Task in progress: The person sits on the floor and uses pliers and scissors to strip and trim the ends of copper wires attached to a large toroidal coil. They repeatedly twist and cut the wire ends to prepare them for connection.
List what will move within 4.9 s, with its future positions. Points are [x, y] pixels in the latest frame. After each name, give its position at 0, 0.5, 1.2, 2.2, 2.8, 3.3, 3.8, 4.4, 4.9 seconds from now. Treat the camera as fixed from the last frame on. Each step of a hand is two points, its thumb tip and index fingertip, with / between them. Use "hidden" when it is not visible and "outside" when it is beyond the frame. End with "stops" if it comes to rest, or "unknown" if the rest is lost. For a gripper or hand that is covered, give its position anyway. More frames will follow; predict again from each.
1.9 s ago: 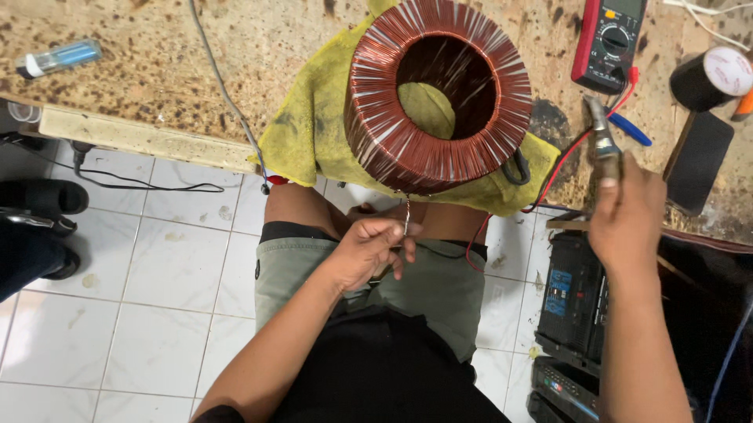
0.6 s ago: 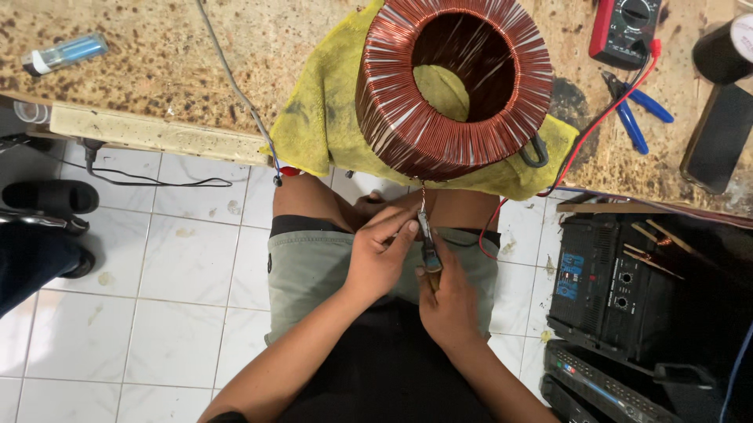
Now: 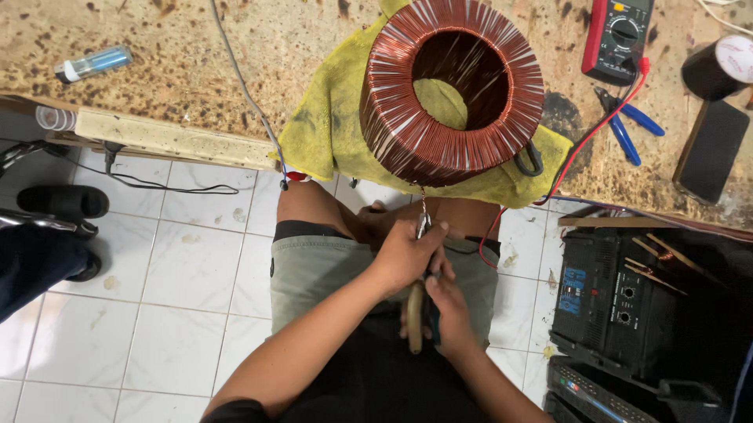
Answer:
pliers with teal and tan handles: [420, 282] [428, 278] [434, 279] [453, 280] [481, 292] [448, 285] [448, 265] [458, 257] [439, 281]
left hand: [445, 223]/[461, 241] [454, 228]/[471, 233] [439, 217]/[445, 203] [427, 211]/[428, 205] [425, 223]/[426, 225] [418, 214]/[426, 212] [429, 219]/[436, 213] stops
right hand: [429, 275]/[407, 301] [445, 345]/[404, 312] [450, 345]/[405, 291] [450, 320]/[451, 281] [462, 303]/[462, 277] [439, 298]/[455, 268] [447, 281]/[467, 254] [469, 285]/[474, 248] [445, 304]/[415, 293]

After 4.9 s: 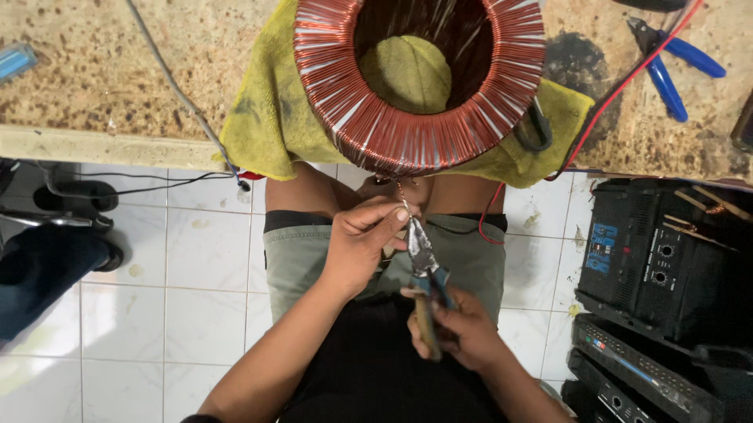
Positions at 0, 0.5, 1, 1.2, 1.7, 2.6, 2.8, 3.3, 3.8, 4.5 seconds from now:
pliers with teal and tan handles: [428, 280] [437, 267] [431, 262] [426, 265] [429, 286] [453, 280] [450, 281] [433, 264] [516, 262] [607, 108]
left hand: [405, 214]/[417, 208] [401, 216]/[416, 206] [402, 208]/[421, 200] [402, 206]/[420, 200] [399, 195]/[414, 189] [397, 200]/[402, 215] [374, 203]/[383, 242] [397, 203]/[409, 196] [398, 193]/[406, 218] [386, 221]/[386, 254]
right hand: [433, 307]/[403, 292] [439, 282]/[455, 248] [430, 279]/[452, 241] [424, 282]/[417, 290] [430, 309]/[408, 296] [447, 289]/[427, 282] [443, 293]/[432, 275] [429, 286]/[441, 245] [497, 279]/[502, 278] [595, 150]/[631, 115]

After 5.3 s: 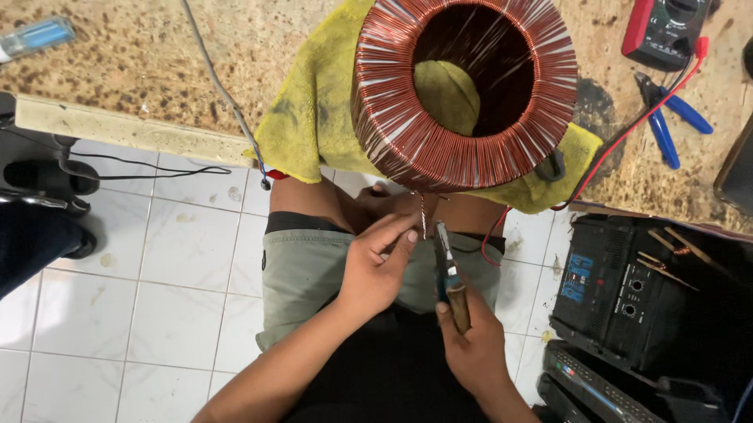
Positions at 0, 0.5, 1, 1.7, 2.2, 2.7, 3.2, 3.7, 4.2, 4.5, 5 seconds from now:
pliers with teal and tan handles: [451, 280] [441, 281] [432, 291] [442, 299] [457, 295] [477, 290] [488, 286] [486, 282] [487, 282] [480, 281] [490, 283]
twisted copper wire end: [422, 216] [423, 213] [423, 215] [424, 220] [427, 220] [431, 221] [429, 217] [424, 204] [417, 201] [415, 205] [421, 200]
left hand: [414, 231]/[427, 214] [415, 231]/[429, 215] [415, 231]/[430, 219] [422, 226]/[434, 219] [421, 214]/[420, 207] [430, 208]/[426, 204] [432, 201]/[411, 204] [420, 213]/[411, 217] [416, 205]/[404, 205] [418, 206]/[407, 203] [420, 200]/[413, 200]
right hand: [442, 303]/[453, 268] [437, 305]/[450, 266] [426, 313]/[422, 313] [435, 322]/[428, 303] [443, 315]/[443, 300] [464, 307]/[467, 289] [477, 300]/[479, 286] [478, 293]/[482, 280] [485, 292]/[483, 281] [477, 292]/[472, 279] [484, 291]/[483, 278]

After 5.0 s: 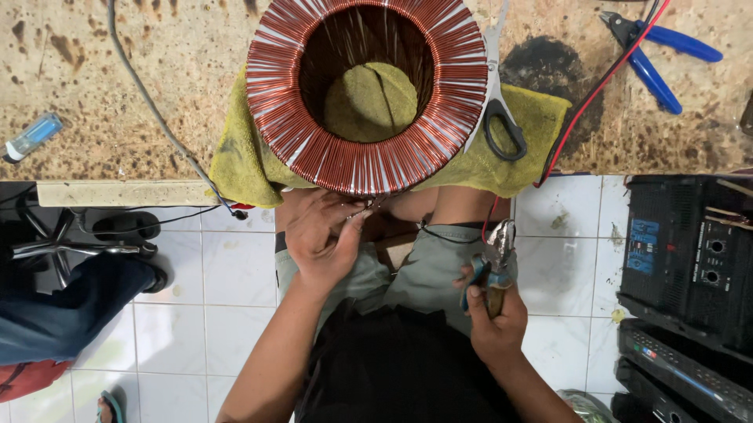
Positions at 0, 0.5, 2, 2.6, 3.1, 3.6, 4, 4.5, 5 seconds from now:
pliers with teal and tan handles: [494, 274] [581, 216] [567, 105] [572, 109] stops
small blue-handled wire cutters: [649, 46] [649, 46] [649, 46] [649, 46] [649, 46] [649, 46] [649, 46] [649, 46] [622, 53]
long white insulation sleeve: hidden hidden outside outside outside outside [406, 189] [406, 206] [437, 105]
left hand: [363, 210]/[358, 210] [370, 210]/[362, 217] [308, 274]/[328, 287] [303, 303]/[309, 294] [309, 285]/[309, 270] [339, 281]/[355, 268] [388, 332]/[395, 315] [342, 269]/[350, 265] [357, 249]/[366, 244]
right hand: [473, 287]/[475, 272] [537, 234]/[557, 219] [567, 128]/[592, 88] [714, 1]/outside outside outside [413, 320]/[415, 313] [469, 258]/[499, 219] [630, 96]/[635, 67]

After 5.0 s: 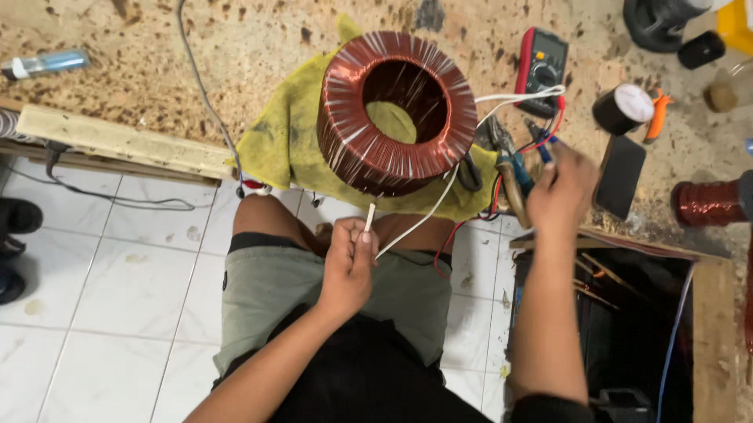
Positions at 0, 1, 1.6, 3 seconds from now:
small blue-handled wire cutters: [542, 143] [477, 272] [406, 228] [412, 251]
long white insulation sleeve: [485, 115] [477, 133] [479, 129] [479, 139]
left hand: [362, 233]/[369, 230] [371, 214]/[379, 214] [371, 212]/[380, 209] [390, 240]/[397, 225]
right hand: [551, 164]/[555, 147] [466, 279]/[459, 254] [411, 240]/[407, 214] [400, 255]/[411, 241]

